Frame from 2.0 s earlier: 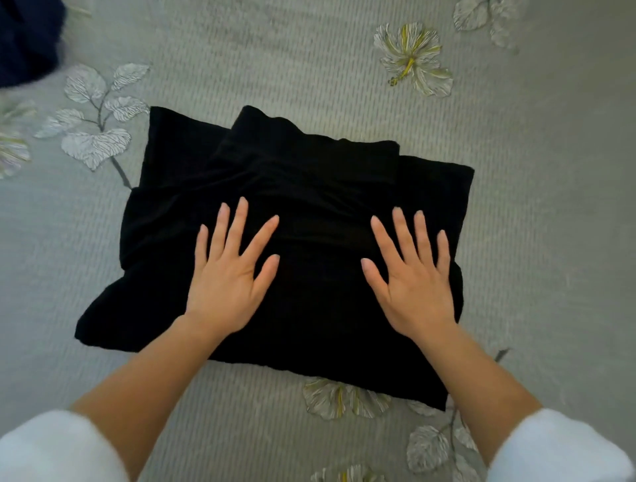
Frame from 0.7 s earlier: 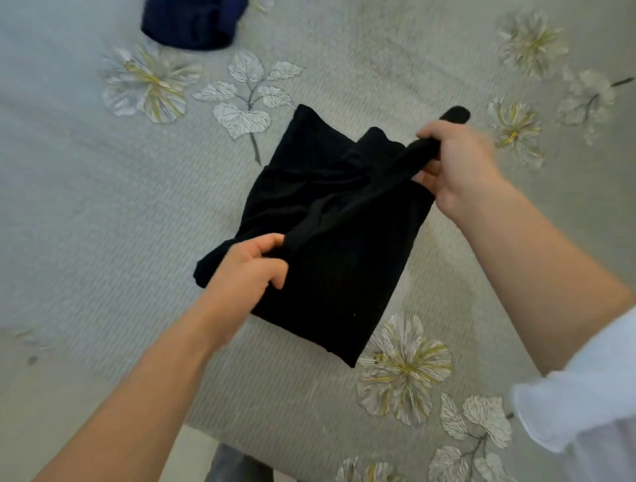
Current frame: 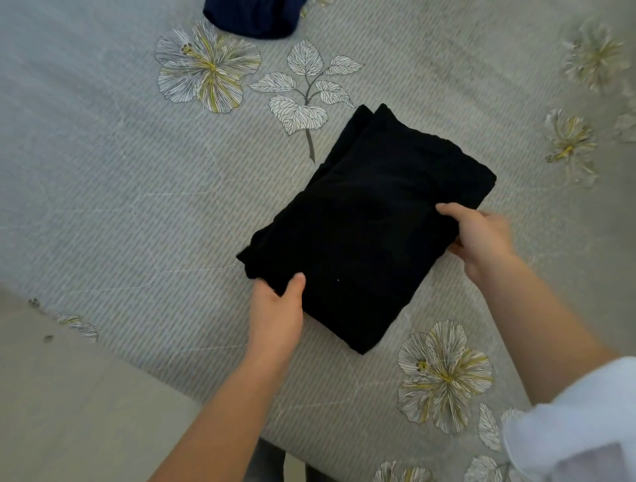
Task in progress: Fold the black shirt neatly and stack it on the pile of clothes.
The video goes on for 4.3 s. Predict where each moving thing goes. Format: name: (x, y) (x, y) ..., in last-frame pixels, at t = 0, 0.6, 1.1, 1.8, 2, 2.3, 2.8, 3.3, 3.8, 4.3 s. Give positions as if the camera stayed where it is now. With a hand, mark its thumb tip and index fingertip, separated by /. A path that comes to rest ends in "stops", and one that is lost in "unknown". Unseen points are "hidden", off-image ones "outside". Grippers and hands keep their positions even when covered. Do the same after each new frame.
black shirt: (366, 227) (327, 279) (324, 274) (359, 337) (502, 453) outside hidden hidden outside outside
left hand: (305, 270)/(292, 256) (290, 272)/(277, 225) (261, 237)/(268, 220) (294, 323)/(272, 314) (370, 440)/(368, 414) unknown
right hand: (435, 206)/(443, 208) (352, 264)/(364, 223) (372, 227)/(376, 171) (460, 326)/(472, 332) (578, 466)/outside outside unknown

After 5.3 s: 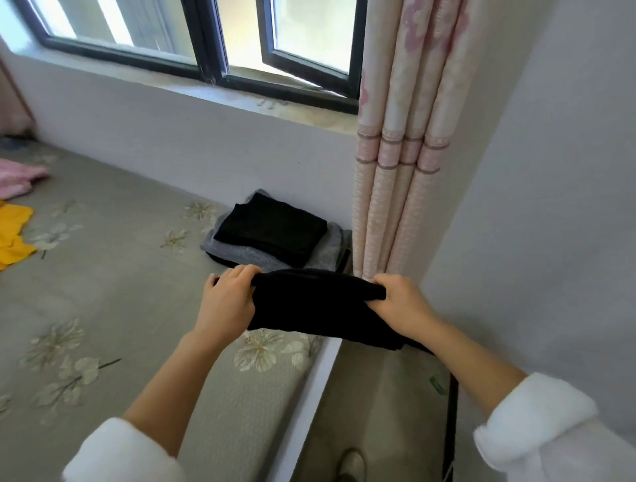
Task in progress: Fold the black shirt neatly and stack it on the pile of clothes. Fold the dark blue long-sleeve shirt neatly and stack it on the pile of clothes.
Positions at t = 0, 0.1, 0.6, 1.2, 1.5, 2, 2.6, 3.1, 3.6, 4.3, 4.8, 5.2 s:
black shirt: (316, 304) (307, 266) (266, 195) (276, 213) (280, 220) (283, 228) (283, 228) (283, 228) hidden hidden hidden hidden
left hand: (247, 283)/(261, 276) (242, 255)/(254, 245) (215, 179)/(228, 171) (251, 179)/(260, 178) (264, 201)/(262, 192) (261, 220)/(256, 211) (252, 262)/(240, 255) outside unknown
right hand: (366, 297)/(373, 305) (357, 261)/(364, 266) (304, 193)/(306, 194) (307, 202)/(308, 203) (306, 215)/(308, 201) (286, 239)/(295, 223) (286, 253)/(285, 239) (202, 403)/(183, 374) unknown

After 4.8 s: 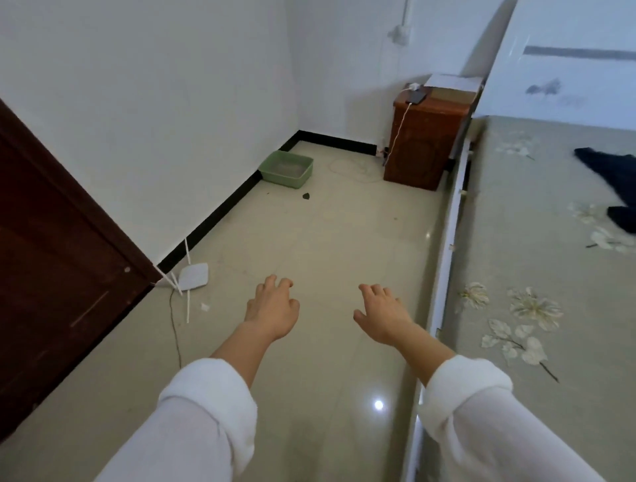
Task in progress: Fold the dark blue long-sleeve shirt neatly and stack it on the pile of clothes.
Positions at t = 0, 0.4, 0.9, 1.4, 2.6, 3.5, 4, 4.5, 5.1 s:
dark blue long-sleeve shirt: (616, 177) (616, 177) (616, 177) (616, 177) (616, 177) (590, 179) (576, 169) (575, 173) (594, 123)
left hand: (291, 297)/(288, 281) (383, 229)/(385, 220) (463, 153)/(465, 146) (478, 113)/(481, 108) (552, 182)/(566, 167) (571, 168)/(594, 166) (537, 158)/(539, 163) (541, 149)/(545, 145) (596, 94)/(622, 81)
right hand: (356, 308)/(362, 287) (428, 255)/(442, 245) (502, 176)/(520, 170) (504, 148)/(520, 146) (618, 215)/outside (543, 204)/(541, 210) (563, 174)/(572, 176) (566, 159)/(580, 159) (625, 118)/(634, 110)

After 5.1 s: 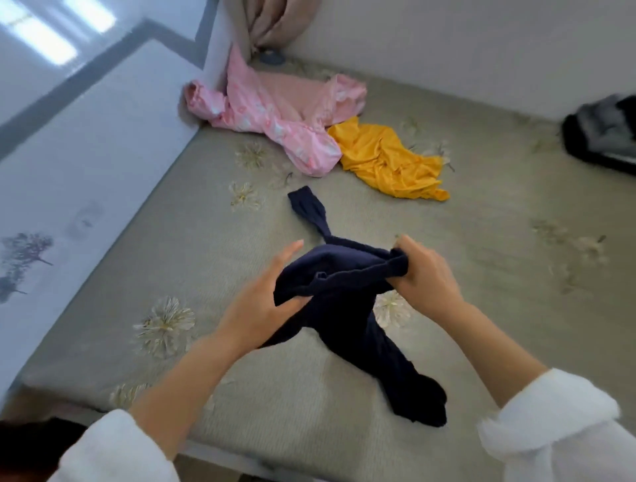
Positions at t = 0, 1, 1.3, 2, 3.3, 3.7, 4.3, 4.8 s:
dark blue long-sleeve shirt: (343, 298) (499, 244) (480, 262) (417, 208) (358, 313) (355, 305) (354, 299) (363, 300)
left hand: (309, 294)/(307, 246) outside outside (371, 40)/(370, 67) (264, 403)/(262, 366) (304, 416)/(275, 413) (383, 390)/(371, 350) (401, 400)/(394, 349)
right hand: (389, 271)/(402, 266) outside outside outside/(629, 134) (425, 436)/(429, 407) (383, 436)/(399, 432) (470, 394)/(468, 394) (499, 308)/(506, 317)

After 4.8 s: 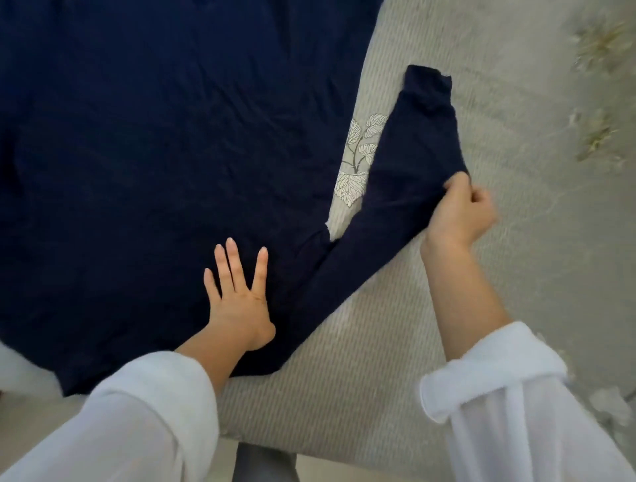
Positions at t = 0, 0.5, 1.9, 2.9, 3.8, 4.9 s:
dark blue long-sleeve shirt: (169, 154) (186, 155) (149, 167) (136, 153) (191, 171) (193, 168)
left hand: (260, 317)/(249, 245) (261, 317)/(251, 245) (272, 351)/(292, 296) (281, 355)/(297, 298) (134, 151)/(141, 145) (94, 34)/(88, 14)
right hand: (447, 181)/(453, 198) (483, 257)/(489, 260) (447, 272)/(436, 274) outside (225, 230)/(248, 203) (262, 161)/(275, 156)

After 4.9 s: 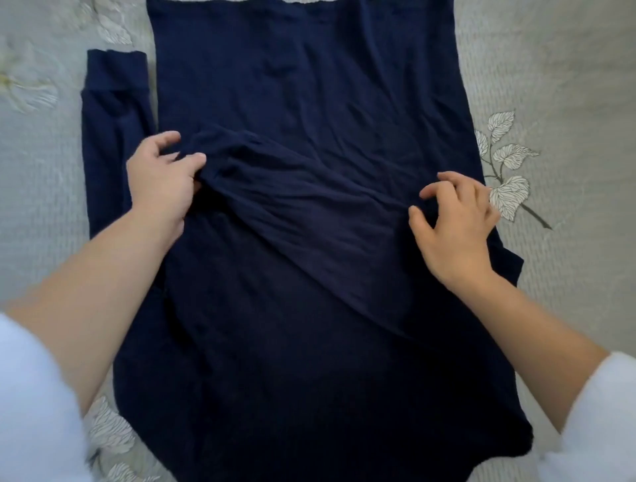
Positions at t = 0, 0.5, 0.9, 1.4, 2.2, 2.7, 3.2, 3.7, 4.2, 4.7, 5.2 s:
dark blue long-sleeve shirt: (323, 244) (334, 240) (296, 257) (297, 264) (158, 365) (327, 263) (325, 262) (324, 263) (331, 265) (329, 266) (345, 293)
left hand: (201, 149)/(187, 131) (116, 202)/(102, 207) outside outside outside (259, 371)/(245, 322) (257, 372)/(245, 323) (254, 370)/(235, 320) (256, 372)/(239, 321) (257, 370)/(240, 318) outside/(281, 448)
right hand: (411, 210)/(421, 199) (262, 309)/(258, 263) (260, 308)/(258, 262) (254, 314)/(249, 262) (288, 291)/(277, 254) (386, 244)/(393, 243) (421, 204)/(443, 186) (481, 76)/(466, 54) (460, 183)/(511, 147) (425, 381)/(427, 328) (476, 441)/(448, 390)

